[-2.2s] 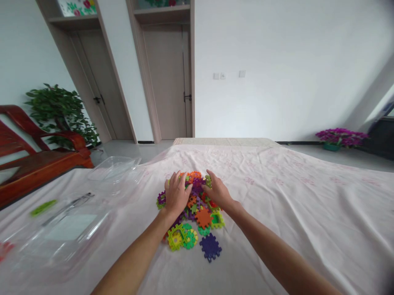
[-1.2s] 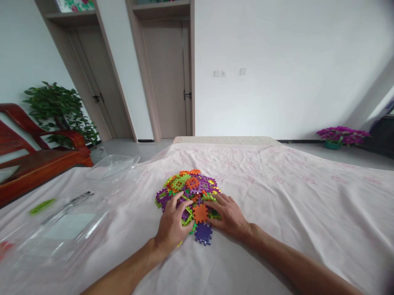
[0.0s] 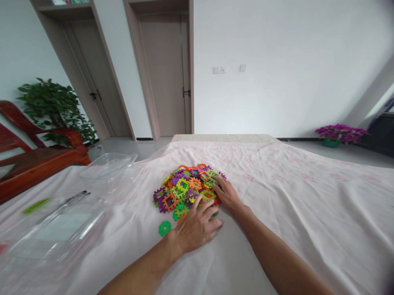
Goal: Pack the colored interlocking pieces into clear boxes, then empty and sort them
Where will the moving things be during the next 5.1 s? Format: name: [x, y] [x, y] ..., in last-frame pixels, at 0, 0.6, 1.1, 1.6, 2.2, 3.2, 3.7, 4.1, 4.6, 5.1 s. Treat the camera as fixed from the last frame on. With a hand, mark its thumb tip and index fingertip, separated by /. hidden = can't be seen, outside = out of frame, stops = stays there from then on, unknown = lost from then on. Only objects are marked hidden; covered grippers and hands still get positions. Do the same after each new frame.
yellow snowflake disc: [171, 240] [171, 240] [171, 240] [171, 240] [177, 236] [183, 215] [184, 210] [193, 218] [199, 226] [199, 226]
left hand: [218, 231]/[221, 225] [184, 193]/[193, 181] [176, 247]/[191, 200] [184, 218]/[189, 197] [188, 239]/[189, 221] [189, 195]/[189, 185] [179, 191]/[168, 175] [177, 186]/[173, 178] [180, 176]/[179, 176] [177, 174]/[182, 172]
right hand: [214, 184]/[211, 177] [215, 185]/[211, 192] [214, 182]/[209, 181] [210, 186]/[206, 186] [211, 186]/[208, 191] [210, 186]/[208, 193] [209, 187]/[210, 179] [201, 200]/[201, 182] [206, 195]/[206, 181] [210, 185]/[209, 175]

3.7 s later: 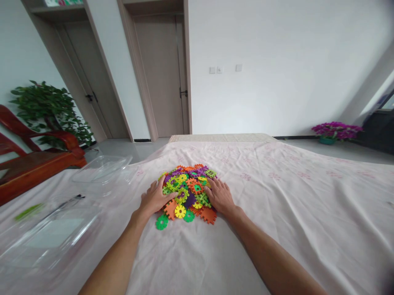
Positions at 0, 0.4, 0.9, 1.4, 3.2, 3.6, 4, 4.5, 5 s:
pile of colored interlocking pieces: [185, 193] [186, 195] [189, 195] [190, 196] [190, 200] [191, 201] [190, 203] [187, 199] [185, 196]
yellow snowflake disc: [180, 211] [188, 220] [189, 229] [189, 229] [189, 229] [189, 229] [189, 229] hidden hidden
left hand: [175, 192]/[164, 176] [174, 188]/[169, 179] [176, 178]/[175, 177] [172, 175]/[178, 173] [184, 183]/[181, 176] [182, 182]/[182, 171] [176, 185]/[186, 178] [226, 248]/[221, 217] [213, 222]/[211, 211]
right hand: [206, 187]/[207, 179] [197, 201]/[197, 183] [203, 196]/[202, 182] [206, 185]/[204, 175] [199, 194]/[198, 177] [203, 187]/[202, 177] [204, 183]/[201, 176] [215, 177]/[206, 176] [208, 182]/[206, 181]

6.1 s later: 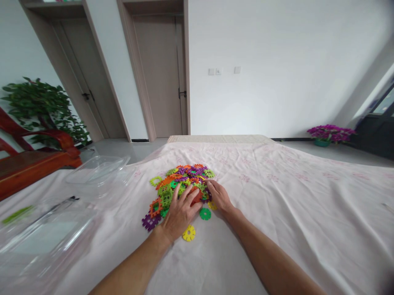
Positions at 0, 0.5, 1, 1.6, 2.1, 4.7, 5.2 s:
pile of colored interlocking pieces: [182, 194] [180, 194] [180, 194] [183, 192] [182, 194] [178, 202] [181, 201]
left hand: [198, 208]/[202, 204] [203, 220]/[205, 204] [199, 210]/[203, 198] [178, 188]/[181, 177] [174, 188]/[169, 178] [152, 178]/[161, 175] [163, 182]/[164, 177]
right hand: [208, 182]/[203, 182] [211, 181]/[205, 184] [212, 180]/[206, 183] [211, 181]/[206, 181] [201, 189]/[199, 181] [178, 175]/[174, 170] [190, 175]/[195, 179]

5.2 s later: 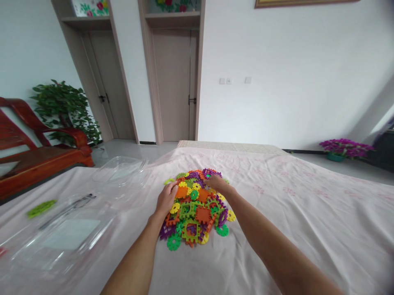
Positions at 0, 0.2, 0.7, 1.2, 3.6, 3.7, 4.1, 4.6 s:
pile of colored interlocking pieces: [195, 208] [194, 208] [197, 215] [198, 218] [201, 222] [200, 223] [198, 230] [197, 241]
left hand: [178, 187]/[178, 182] [185, 191]/[183, 182] [181, 186]/[181, 180] [163, 180]/[165, 176] unknown
right hand: [204, 183]/[209, 187] [194, 185]/[201, 188] [198, 190]/[202, 186] [217, 195]/[214, 181] [223, 193]/[216, 192] [223, 195]/[216, 193] [217, 196]/[212, 197] [220, 203]/[209, 199]

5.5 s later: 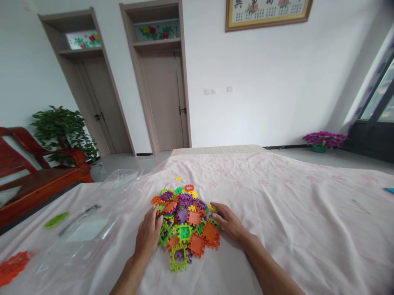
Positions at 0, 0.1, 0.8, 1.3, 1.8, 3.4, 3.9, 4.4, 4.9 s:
pile of colored interlocking pieces: [186, 223] [185, 222] [178, 221] [174, 224] stops
left hand: [160, 217]/[159, 205] [160, 217]/[158, 205] [166, 214]/[161, 202] [151, 210]/[146, 200] [163, 211]/[159, 200] [151, 207]/[150, 200] [157, 197]/[153, 195] [163, 192]/[160, 187] [157, 186]/[166, 186]
right hand: [213, 215]/[211, 204] [211, 234]/[209, 204] [190, 218]/[192, 195] [162, 204]/[165, 189] [190, 189]/[194, 195] [168, 192]/[167, 188] [176, 191]/[183, 194] unknown

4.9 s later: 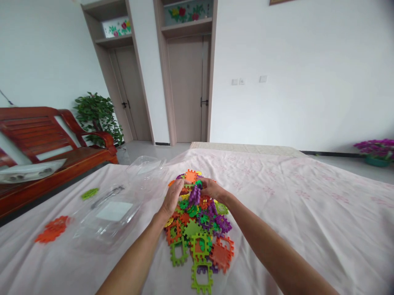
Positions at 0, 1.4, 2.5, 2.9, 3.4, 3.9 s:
pile of colored interlocking pieces: [198, 224] [197, 225] [197, 222] [195, 224] [196, 228] [193, 232]
left hand: [183, 181]/[190, 182] [191, 187]/[190, 188] [189, 170]/[193, 176] [183, 175]/[188, 179] unknown
right hand: [198, 195]/[195, 189] [195, 199]/[192, 195] [196, 187]/[193, 181] [208, 195]/[197, 182] [227, 237]/[217, 202] [198, 212]/[197, 190]

